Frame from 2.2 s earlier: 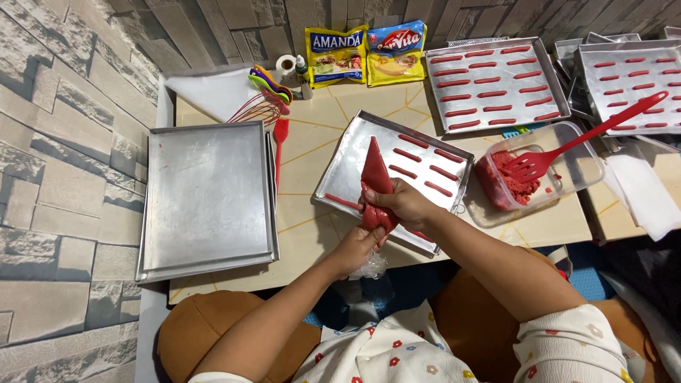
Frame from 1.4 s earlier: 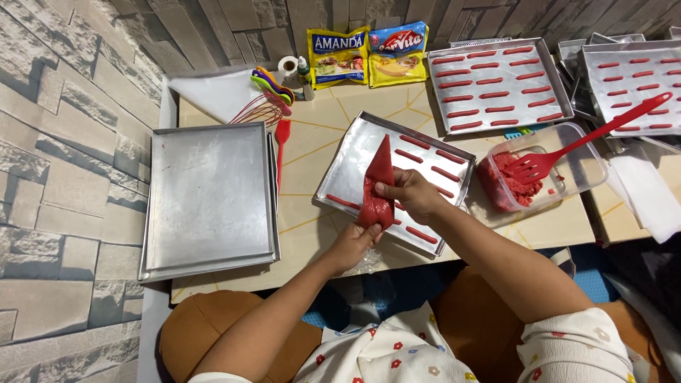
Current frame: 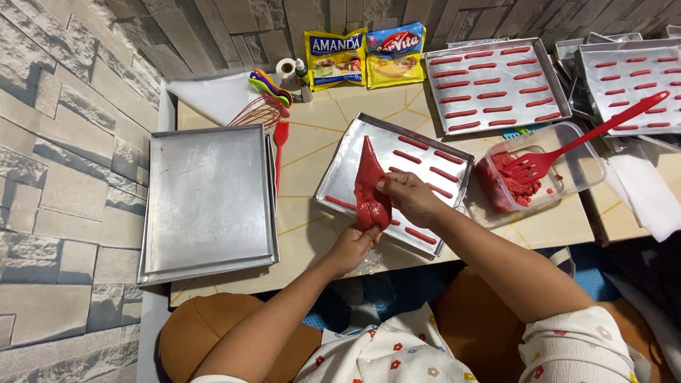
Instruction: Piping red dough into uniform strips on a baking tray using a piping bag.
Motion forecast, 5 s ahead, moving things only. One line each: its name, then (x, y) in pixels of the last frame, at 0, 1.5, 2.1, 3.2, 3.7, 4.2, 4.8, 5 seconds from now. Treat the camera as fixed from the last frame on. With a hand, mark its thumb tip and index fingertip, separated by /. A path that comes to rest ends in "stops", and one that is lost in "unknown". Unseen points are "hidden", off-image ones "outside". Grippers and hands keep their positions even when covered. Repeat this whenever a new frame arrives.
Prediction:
piping bag of red dough: (370, 193) (373, 201) (392, 196) (375, 204) (375, 207) (375, 209) (380, 211) (381, 212)
left hand: (379, 224)/(379, 244) (387, 233)/(387, 252) (398, 236)/(398, 237) (374, 205)/(391, 227) (375, 207)/(387, 227) (378, 209)/(388, 229) (383, 212)/(392, 233) (386, 213)/(395, 233)
right hand: (375, 186)/(370, 192) (358, 203)/(357, 194) (386, 176)/(379, 171) (342, 183)/(356, 193) (341, 187)/(356, 197) (343, 188)/(357, 200) (348, 189)/(363, 202) (350, 190)/(363, 201)

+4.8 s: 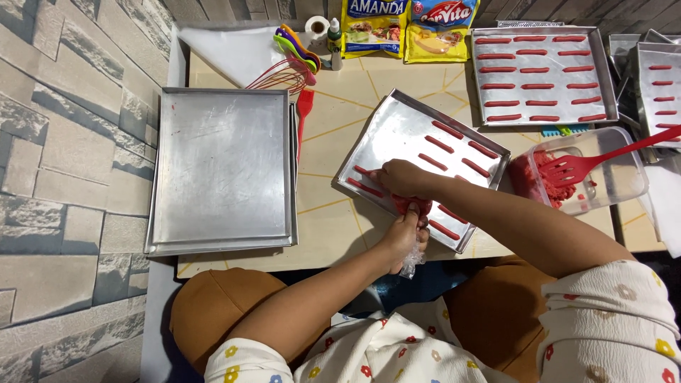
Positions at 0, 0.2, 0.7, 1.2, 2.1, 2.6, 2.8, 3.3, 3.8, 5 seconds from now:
piping bag of red dough: (406, 201) (408, 202) (412, 204) (417, 208) (424, 214) (436, 216) (435, 210) (408, 177) (396, 194) (400, 207)
left hand: (411, 203)/(419, 226) (414, 204)/(421, 227) (419, 207)/(427, 229) (424, 211)/(431, 231) (430, 217)/(436, 239) (445, 223)/(450, 248) (446, 221)/(448, 244) (423, 205)/(406, 175) (408, 205)/(403, 198) (404, 208)/(402, 196)
right hand: (374, 174)/(387, 188) (376, 174)/(387, 187) (381, 176)/(389, 188) (387, 180)/(395, 193) (393, 181)/(399, 190) (414, 191)/(415, 202) (412, 185)/(411, 191) (406, 177)/(399, 148) (398, 201)/(387, 182) (383, 192)/(380, 194)

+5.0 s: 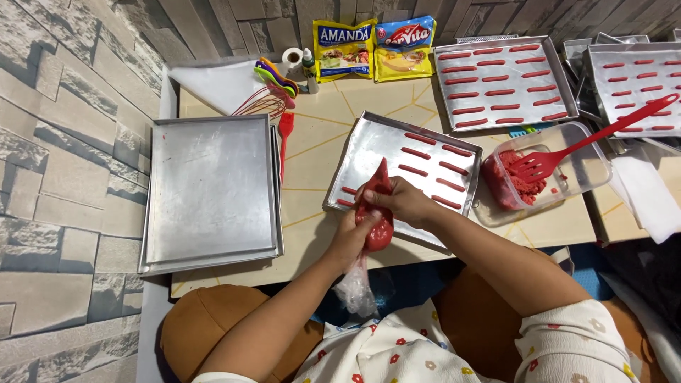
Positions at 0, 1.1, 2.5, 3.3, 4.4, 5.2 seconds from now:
left hand: (380, 212)/(379, 202) (386, 236)/(384, 254) (377, 220)/(383, 242) (379, 220)/(383, 243) (381, 226)/(386, 247) (389, 226)/(393, 247)
right hand: (358, 198)/(356, 200) (361, 211)/(363, 187) (367, 187)/(362, 192) (373, 182)/(366, 187) (364, 194)/(360, 195) (373, 186)/(369, 184)

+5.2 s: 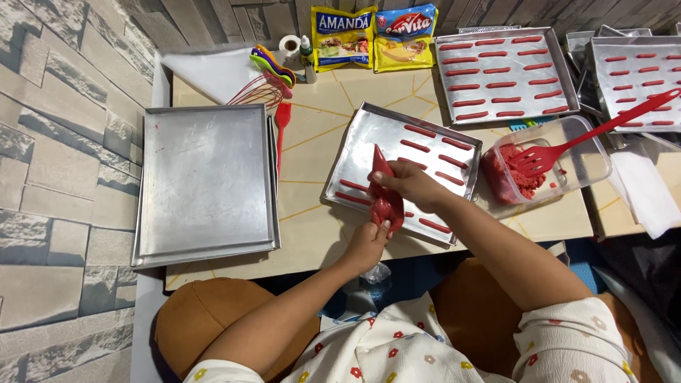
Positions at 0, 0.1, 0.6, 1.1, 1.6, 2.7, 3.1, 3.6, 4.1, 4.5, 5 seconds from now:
metal baking tray partly filled with red strips: (402, 173) (402, 173) (403, 172) (390, 181) stops
left hand: (387, 219)/(391, 241) (392, 219)/(394, 242) (396, 222)/(388, 246) (378, 217)/(369, 240) (404, 219)/(405, 240) (391, 201)/(400, 217) (387, 200)/(396, 216) (385, 201)/(393, 215) (388, 203)/(397, 216) (394, 205)/(403, 218) (400, 207)/(409, 221)
right hand: (371, 179)/(368, 176) (383, 180)/(379, 175) (380, 174)/(379, 176) (370, 168)/(365, 167) (375, 164)/(371, 169) (352, 165)/(359, 181) (344, 174)/(357, 187) (342, 174)/(355, 185) (348, 174)/(359, 184) (356, 177)/(361, 184) (360, 179)/(368, 186)

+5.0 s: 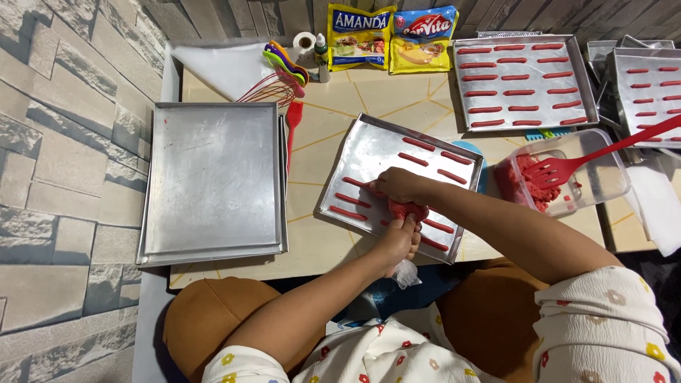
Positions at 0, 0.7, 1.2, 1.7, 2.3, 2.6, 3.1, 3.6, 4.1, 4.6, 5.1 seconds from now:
piping bag of red dough: (403, 206) (410, 211) (414, 212) (420, 219) (369, 166) (362, 174) (358, 176) (372, 192) (381, 196) (388, 197) (389, 197)
left hand: (411, 214)/(419, 229) (418, 217)/(427, 233) (421, 220)/(429, 235) (431, 230)/(435, 247) (369, 191)/(372, 214) (369, 206)/(373, 226) (358, 221)/(358, 234) (372, 234)/(371, 256) (378, 241)/(372, 262) (383, 237)/(377, 260) (387, 236)/(382, 265)
right hand: (372, 183)/(378, 190) (381, 186)/(385, 192) (384, 188)/(388, 191) (394, 195)/(396, 200) (363, 188)/(357, 164) (350, 196)/(350, 178) (346, 195)/(346, 182) (351, 200)/(353, 188) (365, 192)/(368, 201) (374, 183)/(373, 193) (381, 168)/(370, 182)

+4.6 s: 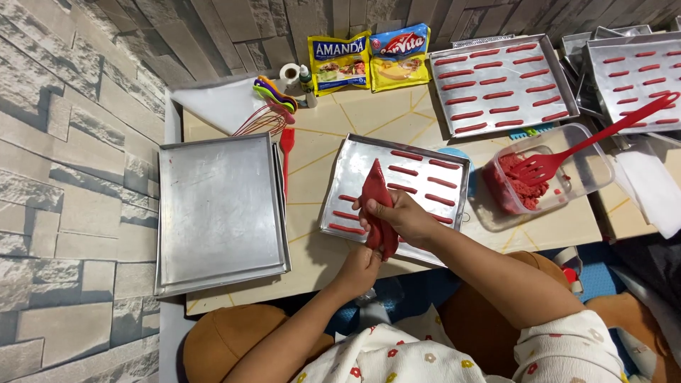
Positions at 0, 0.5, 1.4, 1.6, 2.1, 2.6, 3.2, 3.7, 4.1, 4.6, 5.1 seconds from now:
piping bag of red dough: (378, 211) (379, 211) (378, 210) (377, 210) (369, 207) (362, 207) (361, 209) (368, 208) stops
left hand: (379, 248)/(374, 271) (382, 247)/(379, 276) (382, 241)/(377, 270) (383, 241)/(376, 270) (375, 235)/(377, 263) (386, 242)/(373, 265) (376, 248)/(375, 269) (380, 241)/(377, 265) (378, 242)/(378, 266) (377, 240)/(380, 261) (376, 234)/(378, 255)
right hand: (360, 200)/(361, 210) (366, 186)/(359, 199) (365, 192)/(356, 191) (360, 204)/(358, 199) (363, 197)/(357, 195) (355, 235)/(350, 196) (347, 229)/(352, 211) (355, 218)/(352, 212) (354, 216)/(352, 214) (360, 208)/(356, 202) (364, 202)/(357, 196)

